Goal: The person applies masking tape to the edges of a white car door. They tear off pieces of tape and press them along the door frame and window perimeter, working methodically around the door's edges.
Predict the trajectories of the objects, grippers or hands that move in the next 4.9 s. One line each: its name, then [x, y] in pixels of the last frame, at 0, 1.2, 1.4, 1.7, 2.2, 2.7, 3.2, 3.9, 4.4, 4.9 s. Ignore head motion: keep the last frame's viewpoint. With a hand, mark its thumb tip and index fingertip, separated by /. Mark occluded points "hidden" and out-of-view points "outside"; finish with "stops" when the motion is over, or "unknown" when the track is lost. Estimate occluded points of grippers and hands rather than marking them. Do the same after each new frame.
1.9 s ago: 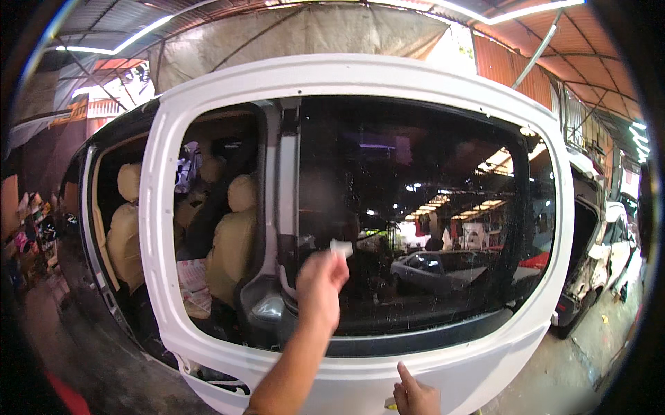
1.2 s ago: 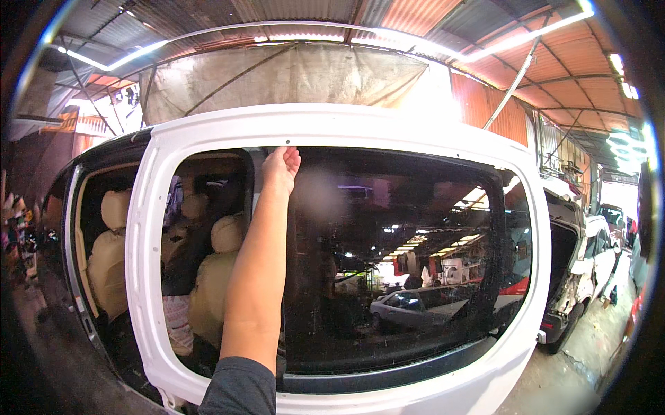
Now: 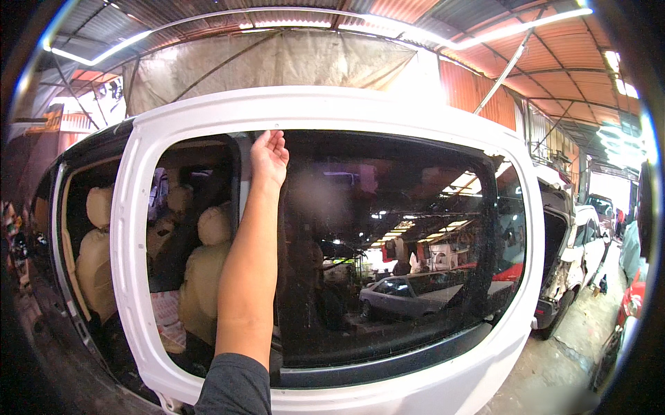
masking tape roll: hidden hidden hidden hidden hidden outside outside hidden [554, 407] [541, 393]
left hand: [264, 130]/[275, 129] [235, 143]/[261, 133] [240, 140]/[265, 133] [243, 137]/[268, 129] [302, 165]/[317, 160] outside outside outside [549, 406]/[547, 406] [531, 399]/[528, 400]

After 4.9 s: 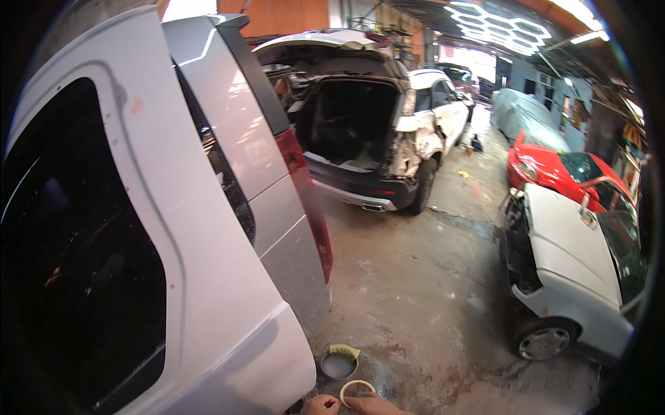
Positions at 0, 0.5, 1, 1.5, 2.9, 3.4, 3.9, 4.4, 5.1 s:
masking tape roll: [357, 393] [357, 390] [352, 387] [343, 383] [340, 380] hidden hidden hidden hidden
small piece of masking tape: hidden hidden hidden [295, 387] [311, 383] [207, 373] [21, 178] hidden hidden
left hand: [340, 403]/[337, 402] [356, 401]/[344, 397] [349, 398]/[347, 397] [296, 405]/[287, 394] [311, 390]/[310, 386] [202, 376]/[202, 371] [19, 184]/[22, 183] unknown
right hand: [353, 411]/[349, 404] [361, 402]/[354, 392] [363, 394]/[349, 382] [344, 392]/[342, 383] [343, 393]/[325, 385] [341, 387]/[323, 378] [320, 385]/[308, 375] [294, 407]/[286, 395] [291, 411]/[284, 400]

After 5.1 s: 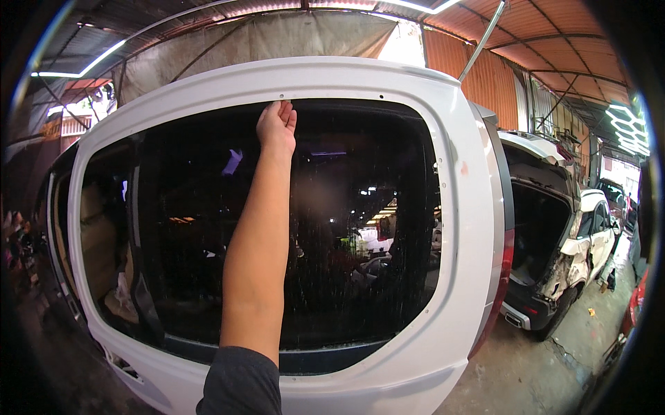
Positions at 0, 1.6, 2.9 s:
left hand: [276, 100]/[278, 99] [246, 114]/[265, 102] [390, 169]/[391, 173]

